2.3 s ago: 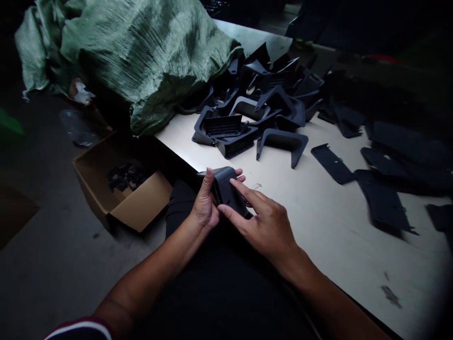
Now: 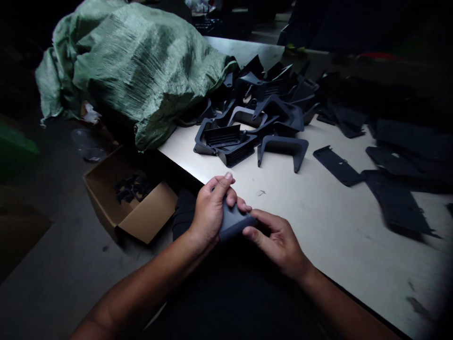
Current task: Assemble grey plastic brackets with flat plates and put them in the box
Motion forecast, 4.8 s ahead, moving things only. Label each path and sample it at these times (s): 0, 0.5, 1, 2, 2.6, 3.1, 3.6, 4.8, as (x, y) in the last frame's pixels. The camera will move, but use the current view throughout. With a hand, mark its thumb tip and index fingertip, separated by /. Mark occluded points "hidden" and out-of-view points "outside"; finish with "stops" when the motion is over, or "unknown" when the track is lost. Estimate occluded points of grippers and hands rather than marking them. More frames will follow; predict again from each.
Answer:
grey U-shaped plastic bracket: (232, 219) (240, 200) (247, 195) (245, 177) (237, 194) (223, 193) (220, 189) hidden
grey flat plastic cover plate: (238, 231) (249, 217) (251, 205) (248, 192) (237, 212) (230, 209) (225, 206) hidden
left hand: (234, 170)/(233, 183) (223, 156)/(226, 157) (232, 162)/(233, 177) (220, 167)/(234, 175) (238, 171)/(237, 172) (225, 170)/(224, 170) (214, 158)/(230, 160) unknown
right hand: (242, 228)/(239, 227) (265, 204)/(259, 218) (260, 177)/(270, 205) (252, 191)/(239, 190) (240, 205)/(235, 200) (246, 210)/(234, 201) (245, 205)/(234, 194) outside

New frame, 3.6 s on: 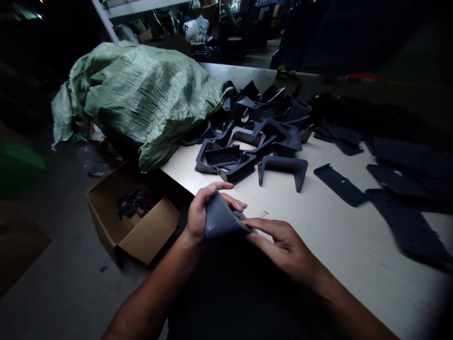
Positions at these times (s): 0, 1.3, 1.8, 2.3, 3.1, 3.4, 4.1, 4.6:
grey U-shaped plastic bracket: (222, 216) hidden hidden hidden (201, 211) (203, 209) (201, 200) (193, 190)
grey flat plastic cover plate: (227, 235) hidden hidden hidden (202, 234) (204, 231) (203, 217) (192, 207)
small metal blade: hidden hidden hidden outside (206, 218) (207, 217) (210, 207) (219, 207)
right hand: (248, 233)/(236, 222) outside unknown

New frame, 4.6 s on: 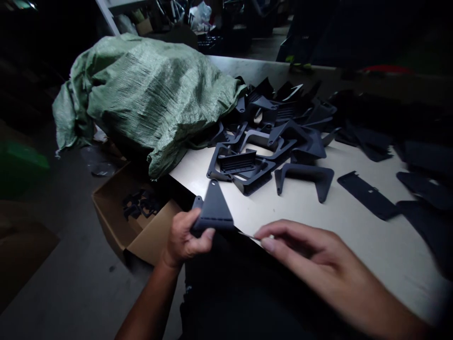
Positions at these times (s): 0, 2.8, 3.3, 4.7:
grey U-shaped plastic bracket: (214, 209) hidden (247, 218) (258, 259)
grey flat plastic cover plate: (214, 229) hidden (252, 242) (267, 287)
right hand: (265, 242)/(257, 239) outside (256, 241)/(251, 226) (275, 276)/(261, 263)

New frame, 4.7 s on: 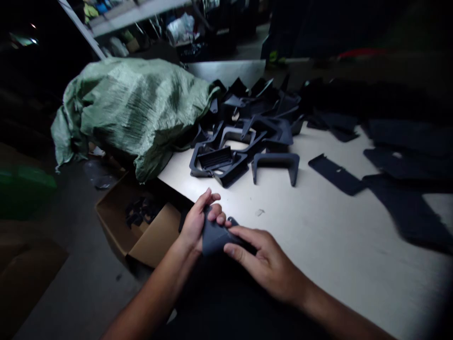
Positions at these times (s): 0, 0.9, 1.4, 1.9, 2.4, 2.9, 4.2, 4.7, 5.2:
grey U-shaped plastic bracket: (216, 236) hidden hidden (202, 205) (206, 214) (204, 205) (201, 194) (199, 192) (199, 197)
grey flat plastic cover plate: (221, 257) hidden hidden (200, 216) (204, 220) (200, 210) (196, 202) (194, 199) (194, 204)
rubber mallet with wooden handle: outside outside outside (297, 203) (227, 207) (225, 201) (235, 195) (232, 184) (212, 161)
right hand: (223, 246)/(219, 240) outside outside (292, 148)/(293, 153) (221, 215)/(214, 200) (222, 210)/(219, 202) (225, 199)/(233, 190) (223, 192)/(221, 177) (212, 181)/(205, 158)

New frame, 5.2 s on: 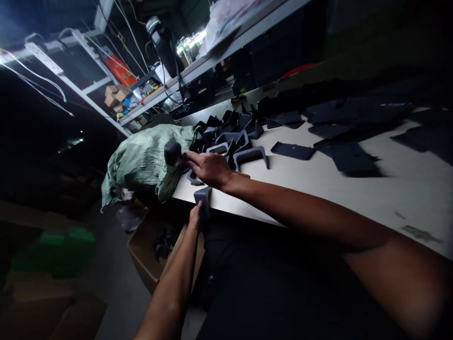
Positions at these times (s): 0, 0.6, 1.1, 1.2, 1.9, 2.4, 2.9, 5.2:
grey U-shaped plastic bracket: (204, 200) (203, 204) (200, 206) (203, 205) (211, 194) (212, 198) (211, 205) (211, 201)
grey flat plastic cover plate: (201, 207) (202, 212) (198, 215) (202, 212) (212, 203) (213, 207) (210, 214) (209, 208)
rubber mallet with wooden handle: (187, 158) (255, 179) (263, 177) (263, 177) (263, 177) (263, 177) (263, 177) (228, 192)
left hand: (202, 200)/(206, 202) (200, 209)/(205, 212) (197, 212)/(203, 214) (200, 211)/(206, 214) (214, 209)/(217, 208) (217, 215)/(222, 213) (214, 215)/(222, 216) (210, 206)/(213, 211)
right hand: (190, 168)/(188, 161) (244, 180)/(242, 176) unknown

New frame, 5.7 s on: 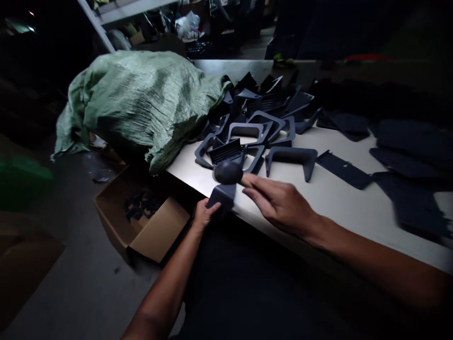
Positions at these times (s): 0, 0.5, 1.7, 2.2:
grey U-shaped plastic bracket: (223, 198) (222, 199) (215, 206) (231, 196)
grey flat plastic cover plate: (219, 206) (218, 206) (206, 214) (228, 214)
rubber mallet with wooden handle: (246, 180) (268, 182) (331, 201) (331, 201)
left hand: (221, 204)/(216, 208) (221, 203)/(217, 206) (207, 211)/(213, 217) (227, 225)/(225, 220)
right hand: (249, 194)/(238, 184) (254, 198)/(242, 187) (285, 218)/(281, 203) (242, 207)/(246, 223)

